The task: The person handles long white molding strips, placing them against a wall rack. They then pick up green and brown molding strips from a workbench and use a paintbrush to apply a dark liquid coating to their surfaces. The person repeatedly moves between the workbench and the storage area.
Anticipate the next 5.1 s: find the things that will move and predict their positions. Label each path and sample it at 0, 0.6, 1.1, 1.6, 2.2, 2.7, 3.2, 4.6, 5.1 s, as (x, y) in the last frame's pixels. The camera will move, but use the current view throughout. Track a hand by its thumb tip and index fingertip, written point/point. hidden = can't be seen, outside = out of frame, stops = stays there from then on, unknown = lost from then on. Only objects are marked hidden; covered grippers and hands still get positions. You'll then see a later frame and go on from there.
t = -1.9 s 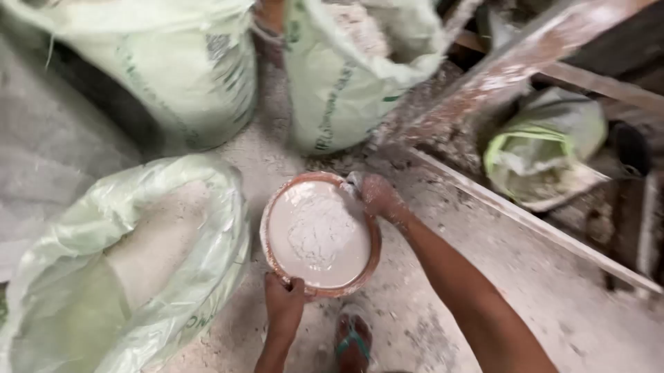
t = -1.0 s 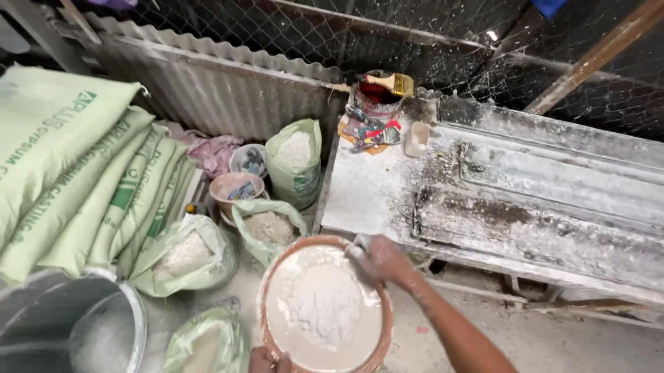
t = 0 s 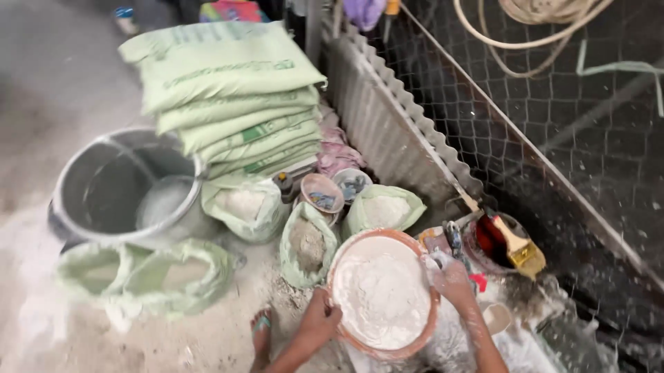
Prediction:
left hand: (339, 308)/(334, 297) (340, 306)/(338, 306) (323, 356)/(330, 357) (346, 349)/(342, 346) outside/(343, 367) outside/(375, 360) (394, 367)/(372, 361) (370, 368)/(366, 364) outside
right hand: (426, 262)/(427, 256) (439, 267)/(445, 250) (457, 333)/(457, 330) outside/(440, 365) outside/(444, 366) outside (427, 372)/(442, 367) unknown

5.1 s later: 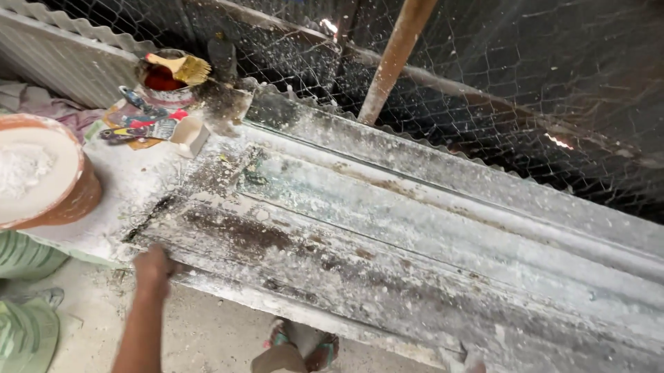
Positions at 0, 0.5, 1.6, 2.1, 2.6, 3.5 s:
long gray-brown mold strip: (415, 300) (440, 307) (470, 323) (486, 320) (522, 260) (485, 191)
left hand: (164, 245)/(158, 249) (332, 294)/(317, 300) unknown
right hand: (461, 355)/(456, 348) (488, 344)/(481, 338) (532, 362)/(533, 369) outside outside (597, 239)/(595, 231)

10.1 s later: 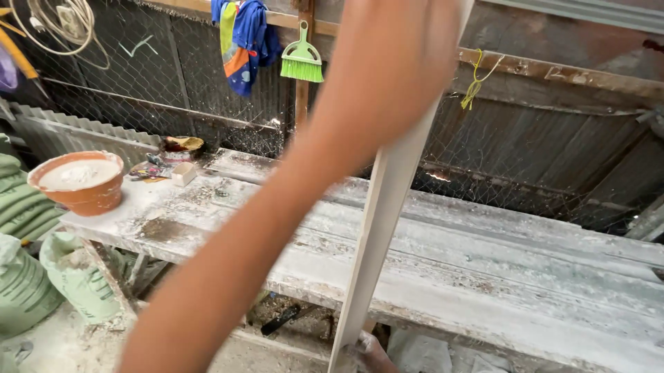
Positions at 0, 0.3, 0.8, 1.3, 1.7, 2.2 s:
long white molding strip: (380, 223) (369, 200) (348, 201) (178, 211) outside outside
left hand: (438, 39)/(432, 2) (365, 251)/(352, 213) (333, 262)/(313, 227) (96, 257)/(38, 221) outside unknown
right hand: (347, 341)/(344, 331) (347, 343)/(344, 332) (335, 364)/(331, 355) (230, 362)/(221, 354) outside outside

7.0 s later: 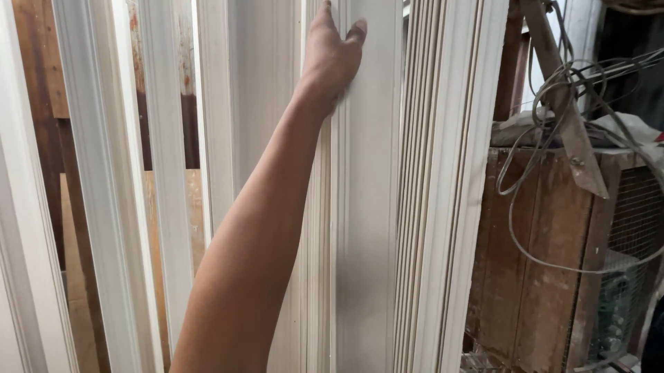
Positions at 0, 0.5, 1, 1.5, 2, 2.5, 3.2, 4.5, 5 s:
long white molding strip: (365, 186) (365, 207) (366, 225) (395, 304) hidden hidden hidden hidden hidden
left hand: (361, 25)/(324, 2) (348, 169)/(321, 130) (355, 296)/(310, 271) (370, 335)/(325, 308) outside unknown

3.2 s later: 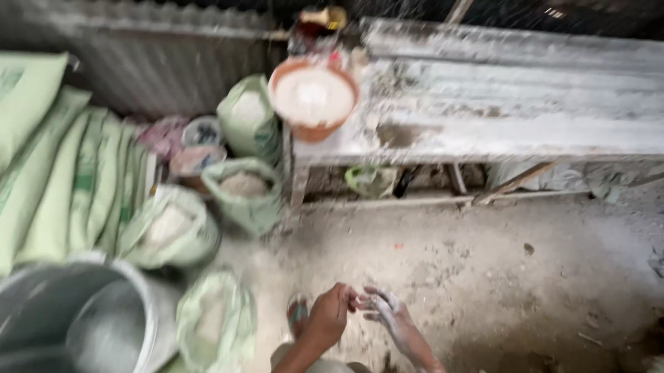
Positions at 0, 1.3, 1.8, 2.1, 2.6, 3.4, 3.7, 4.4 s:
long pale green mold strip: (524, 85) outside (526, 3) (475, 28) (478, 26) (481, 26) (483, 28) (471, 33)
left hand: (347, 284)/(353, 292) (411, 89)/(396, 88) (411, 95)/(391, 100) (405, 92)/(394, 102) (411, 78)/(402, 91) (413, 73)/(404, 89) (413, 77)/(403, 93) (411, 82)/(399, 84)
right hand: (378, 292)/(368, 283) (462, 72)/(461, 75) (428, 60)/(426, 60) (422, 56)/(422, 56) (420, 56)/(421, 55) (415, 56)/(416, 60) (417, 57)/(418, 59) (408, 68)/(406, 69)

